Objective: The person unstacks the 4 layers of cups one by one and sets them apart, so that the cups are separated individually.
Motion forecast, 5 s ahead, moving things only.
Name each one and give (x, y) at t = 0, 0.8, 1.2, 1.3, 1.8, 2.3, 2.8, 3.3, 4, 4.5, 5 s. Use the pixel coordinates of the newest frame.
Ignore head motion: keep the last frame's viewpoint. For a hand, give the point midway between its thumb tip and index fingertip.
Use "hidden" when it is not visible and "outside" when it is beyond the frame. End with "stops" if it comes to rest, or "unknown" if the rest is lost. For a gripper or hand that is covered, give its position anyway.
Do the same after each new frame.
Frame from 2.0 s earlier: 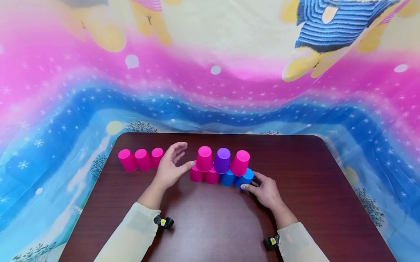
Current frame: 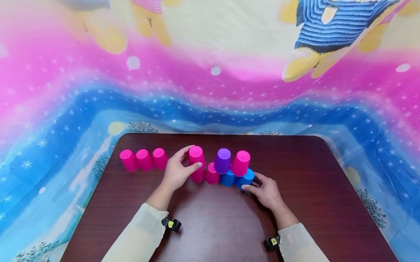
pink plastic cup: (196, 157) (177, 161) (173, 164) (172, 165) (166, 170) (160, 171) stops
left hand: (199, 155) (180, 159) (175, 161) (173, 162) (167, 167) (162, 169) (161, 170) (160, 170) (158, 162) (168, 154) (192, 154)

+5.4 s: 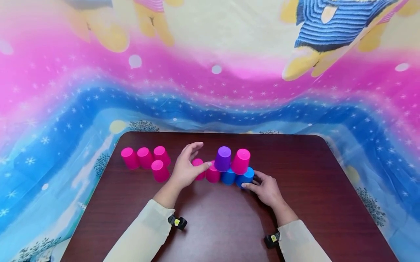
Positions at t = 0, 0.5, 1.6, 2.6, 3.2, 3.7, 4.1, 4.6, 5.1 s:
purple plastic cup: (223, 159) (223, 159) (220, 157) (201, 160) (186, 159) (171, 160) (160, 160) (150, 162) (141, 162)
left hand: (209, 153) (221, 155) (222, 156) (201, 159) (186, 159) (170, 159) (159, 159) (148, 160) (140, 161)

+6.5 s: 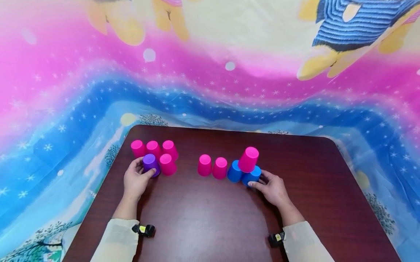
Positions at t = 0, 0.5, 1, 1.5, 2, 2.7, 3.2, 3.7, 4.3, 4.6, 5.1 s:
pink plastic cup: (249, 159) (249, 159) (249, 159) (249, 159) (249, 159) (249, 159) (249, 159) (249, 159) (248, 159) (243, 158) (214, 155)
left hand: (150, 164) (150, 165) (148, 155) (158, 148) (184, 145) (220, 152) (233, 153) (248, 155) (253, 157) (246, 156) (216, 154)

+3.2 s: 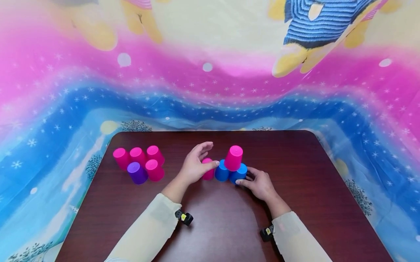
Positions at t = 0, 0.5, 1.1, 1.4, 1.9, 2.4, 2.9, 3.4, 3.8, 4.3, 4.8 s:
pink plastic cup: (234, 158) (234, 158) (233, 157) (228, 157) (199, 156) (178, 160) (160, 160) (140, 161) (127, 163) (108, 166) (111, 169)
left hand: (217, 153) (232, 154) (237, 155) (230, 155) (200, 155) (179, 159) (159, 159) (139, 159) (126, 159) (108, 163) (110, 166)

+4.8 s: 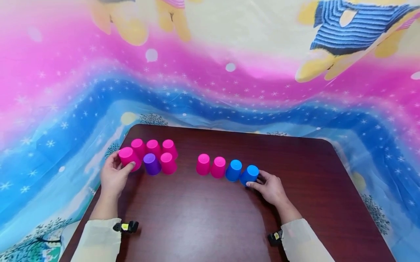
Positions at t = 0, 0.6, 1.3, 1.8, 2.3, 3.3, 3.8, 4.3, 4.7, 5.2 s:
pink plastic cup: (203, 164) (203, 164) (203, 164) (203, 164) (203, 164) (203, 164) (204, 164) (200, 167) (192, 172) (180, 177)
left hand: (129, 156) (134, 160) (136, 161) (132, 155) (151, 143) (206, 158) (207, 162) (203, 164) (195, 168) (181, 174)

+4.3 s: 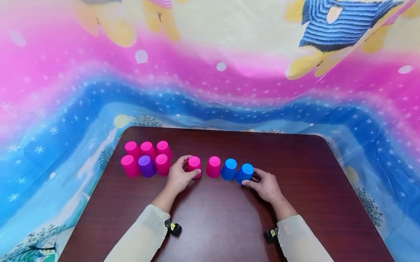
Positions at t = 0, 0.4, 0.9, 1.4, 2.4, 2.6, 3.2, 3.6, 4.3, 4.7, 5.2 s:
pink plastic cup: (194, 167) (186, 172) (174, 178) (161, 180) stops
left hand: (197, 164) (190, 169) (176, 175) (164, 176) (159, 169) (160, 165) (174, 156) (186, 155) (208, 158) (216, 162) (218, 165)

